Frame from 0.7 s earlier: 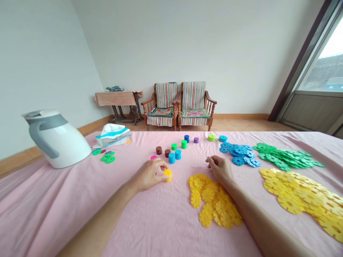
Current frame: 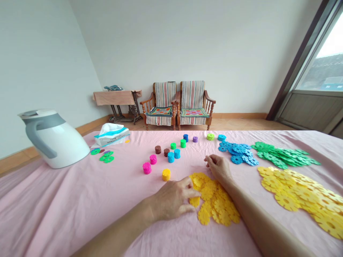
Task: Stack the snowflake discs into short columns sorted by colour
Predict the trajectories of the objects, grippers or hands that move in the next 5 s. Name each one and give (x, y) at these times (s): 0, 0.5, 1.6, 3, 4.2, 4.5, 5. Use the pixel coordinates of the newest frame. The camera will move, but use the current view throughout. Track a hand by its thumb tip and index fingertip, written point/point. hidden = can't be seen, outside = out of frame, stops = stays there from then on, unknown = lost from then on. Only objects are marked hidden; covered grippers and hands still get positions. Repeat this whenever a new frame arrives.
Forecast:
short column of yellow snowflake discs: (166, 175) (166, 175) (166, 175) (166, 168) (163, 168) stops
yellow snowflake disc: (195, 201) (192, 202) (166, 171) hidden hidden hidden hidden
left hand: (197, 211)/(204, 198) (194, 207)/(197, 204) (166, 175)/(169, 170) (165, 173)/(167, 161) (156, 184)/(164, 181) (155, 182)/(162, 180) (154, 181)/(160, 175)
right hand: (207, 156)/(204, 162) (206, 157)/(204, 162) (206, 157)/(204, 163) (205, 158)/(204, 164) (176, 176)/(166, 174) (174, 174)/(165, 174) (174, 172)/(168, 172)

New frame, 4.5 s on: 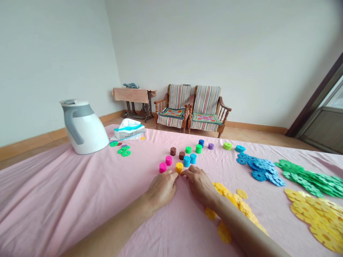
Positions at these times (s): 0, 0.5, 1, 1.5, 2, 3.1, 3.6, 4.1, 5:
yellow snowflake disc: hidden hidden hidden hidden hidden hidden hidden (215, 191) (174, 183)
left hand: (172, 183)/(179, 183) (170, 182)/(176, 177) (171, 181)/(178, 178) (172, 181)/(178, 177) (171, 181)/(178, 177) (179, 187)/(183, 189) (209, 202)/(214, 196) (212, 194)/(217, 193) (204, 202)/(204, 195)
right hand: (191, 178)/(181, 176) (191, 177)/(184, 175) (190, 178)/(185, 179) (189, 179)/(184, 178) (190, 177)/(185, 178) (225, 165)/(222, 170) (229, 166)/(226, 170) stops

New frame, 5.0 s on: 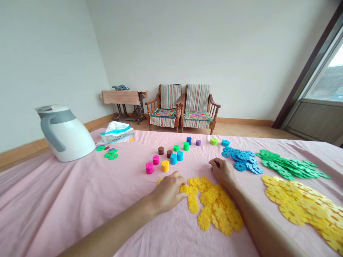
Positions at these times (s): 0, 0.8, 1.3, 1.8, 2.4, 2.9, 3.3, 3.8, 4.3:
yellow snowflake disc: (183, 189) (161, 182) hidden hidden hidden hidden hidden hidden hidden
yellow snowflake disc: hidden (187, 190) (186, 190) (176, 177) (161, 181) stops
yellow snowflake disc: (193, 208) (193, 208) (193, 208) (193, 208) (193, 208) (193, 208) (193, 208) (181, 199) (177, 196)
left hand: (187, 197)/(188, 190) (160, 186)/(162, 186) (185, 196)/(191, 187) (176, 182)/(179, 178) (159, 184)/(162, 183) (170, 185)/(175, 179) (196, 220)/(203, 210) (179, 206)/(186, 202) (174, 198)/(180, 196)

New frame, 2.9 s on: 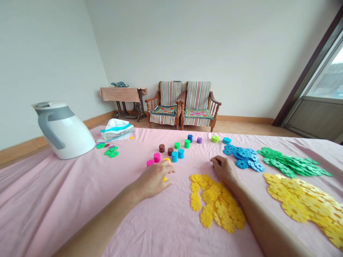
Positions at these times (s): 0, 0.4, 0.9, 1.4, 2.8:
yellow snowflake disc: (196, 206) (196, 206) (183, 197) (179, 193) (162, 178)
left hand: (171, 183)/(176, 177) (198, 217)/(205, 207) (181, 203)/(188, 199) (176, 196)/(181, 193) (193, 203)/(193, 193)

